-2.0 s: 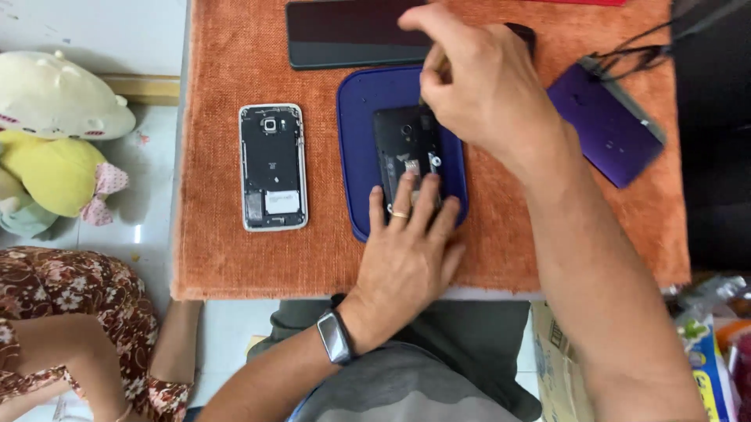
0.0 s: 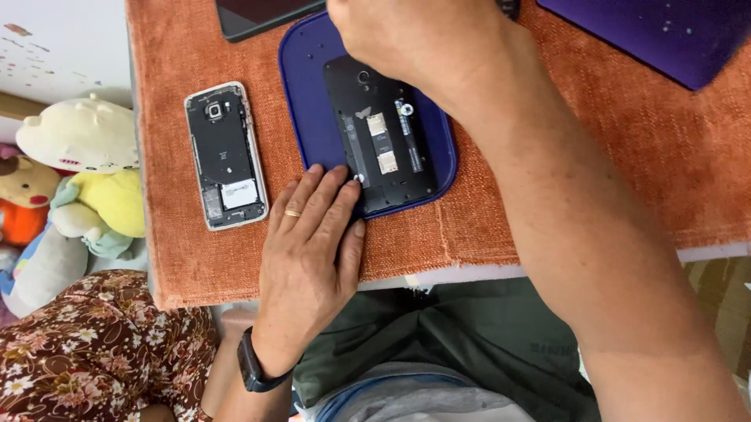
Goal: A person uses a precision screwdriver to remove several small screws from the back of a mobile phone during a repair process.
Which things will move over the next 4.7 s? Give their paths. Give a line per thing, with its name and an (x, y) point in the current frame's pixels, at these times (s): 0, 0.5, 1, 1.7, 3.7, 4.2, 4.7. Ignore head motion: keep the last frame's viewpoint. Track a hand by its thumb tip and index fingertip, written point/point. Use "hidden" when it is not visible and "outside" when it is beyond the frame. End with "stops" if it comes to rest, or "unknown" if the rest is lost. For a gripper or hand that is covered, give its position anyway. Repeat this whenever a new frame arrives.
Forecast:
left hand: (361, 225)/(357, 184) (358, 220)/(357, 182) (354, 235)/(367, 193) stops

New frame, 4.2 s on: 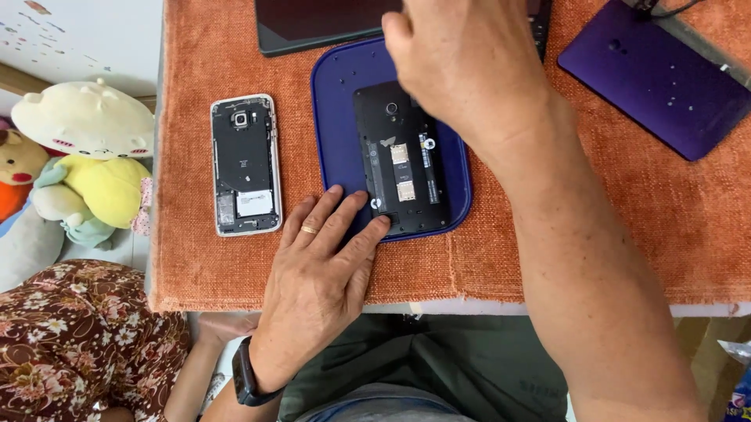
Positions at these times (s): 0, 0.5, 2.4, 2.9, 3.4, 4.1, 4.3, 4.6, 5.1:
gold precision screwdriver: hidden hidden hidden hidden (414, 54) (419, 14) (418, 16) (419, 16) (419, 10)
left hand: (371, 248)/(386, 218) (375, 250)/(385, 217) (341, 236)/(367, 205) (350, 237)/(376, 211) (355, 242)/(382, 213) (361, 245)/(384, 216) stops

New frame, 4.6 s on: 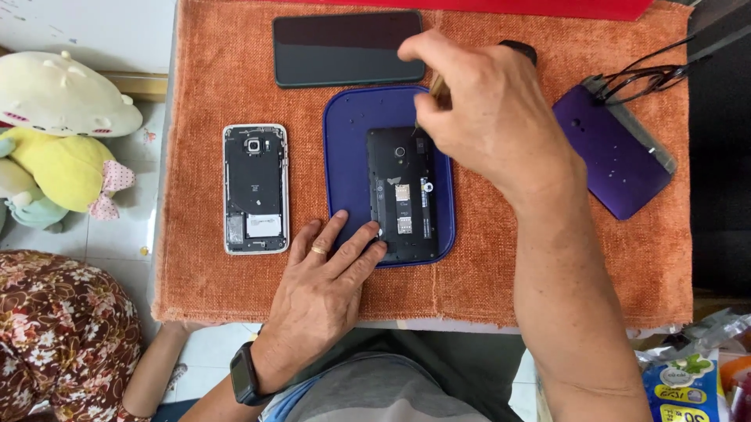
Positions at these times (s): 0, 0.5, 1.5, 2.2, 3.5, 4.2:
gold precision screwdriver: (433, 93) (434, 90) (432, 93) (435, 92) (422, 76) (399, 83)
right hand: (426, 94)/(405, 54) (417, 84)/(407, 55) (420, 86)/(405, 51) (415, 92)/(403, 48) (399, 76)/(391, 26) (381, 85)/(366, 40)

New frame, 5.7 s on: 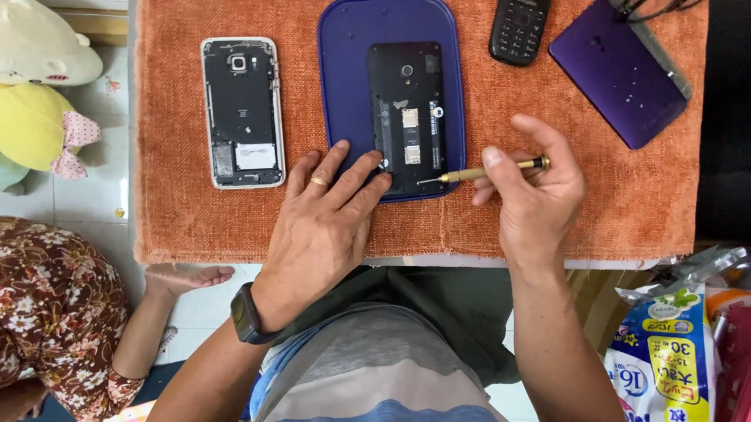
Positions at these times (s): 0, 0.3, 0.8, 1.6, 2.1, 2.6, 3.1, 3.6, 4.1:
gold precision screwdriver: (483, 172) (478, 175) (469, 179) (470, 178) (472, 180) (469, 184) (456, 195) (406, 200) hidden
right hand: (487, 151)/(511, 120) (481, 155)/(505, 123) (469, 161)/(495, 122) (473, 160)/(499, 126) (476, 159)/(499, 130) (474, 166)/(502, 138) (440, 182)/(453, 156) (412, 189)/(379, 159) (406, 179)/(363, 152)

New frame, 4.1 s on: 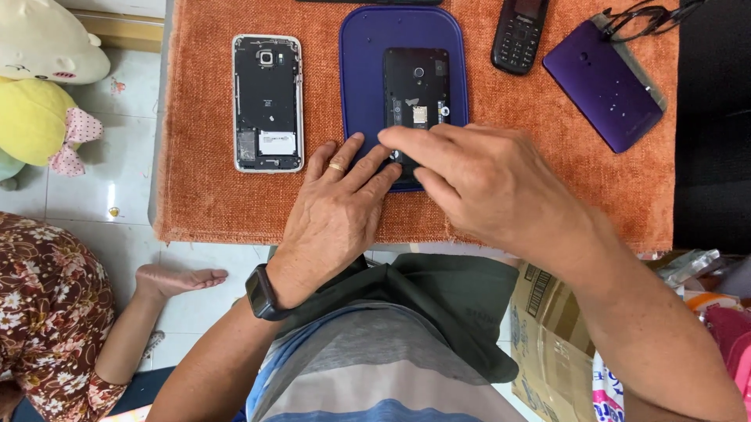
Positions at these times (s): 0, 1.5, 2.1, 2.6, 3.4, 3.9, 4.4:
gold precision screwdriver: hidden (424, 154) (433, 159) (440, 164) hidden hidden hidden
left hand: (377, 188)/(396, 166) (378, 186)/(401, 170) (369, 178)/(393, 149) (374, 180)/(398, 163) (383, 186)/(406, 175) stops
right hand: (422, 161)/(387, 132) (418, 147)/(395, 127) (423, 152)/(394, 132) (426, 153)/(399, 117) (422, 151)/(402, 129) (425, 147)/(391, 130) (418, 158)/(386, 143)

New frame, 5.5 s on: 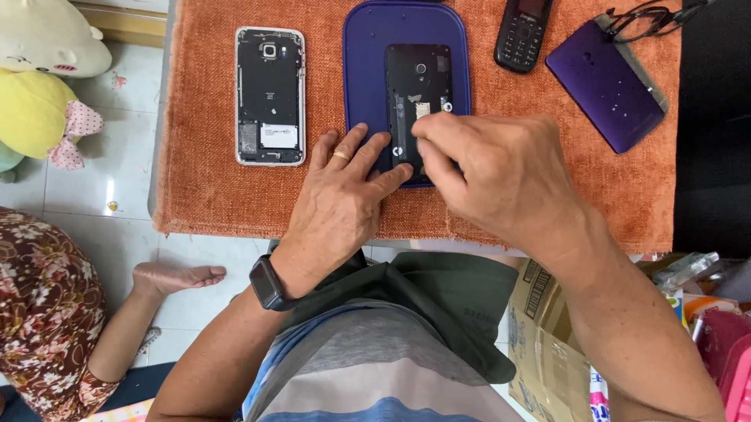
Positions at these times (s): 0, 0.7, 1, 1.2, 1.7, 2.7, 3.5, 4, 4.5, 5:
gold precision screwdriver: hidden (428, 163) (441, 160) (443, 156) hidden hidden hidden hidden hidden hidden
left hand: (381, 186)/(408, 167) (380, 180)/(408, 167) (376, 182)/(409, 168) (371, 185)/(408, 173) (372, 191)/(407, 170) (391, 200)/(407, 172) stops
right hand: (431, 130)/(427, 141) (439, 142)/(400, 119) (451, 136)/(417, 107) (435, 132)/(427, 112) (458, 143)/(424, 99) (440, 163)/(406, 135) (432, 156)/(405, 128) (421, 156)/(418, 162) (437, 159)/(404, 151) (421, 140)/(435, 158)

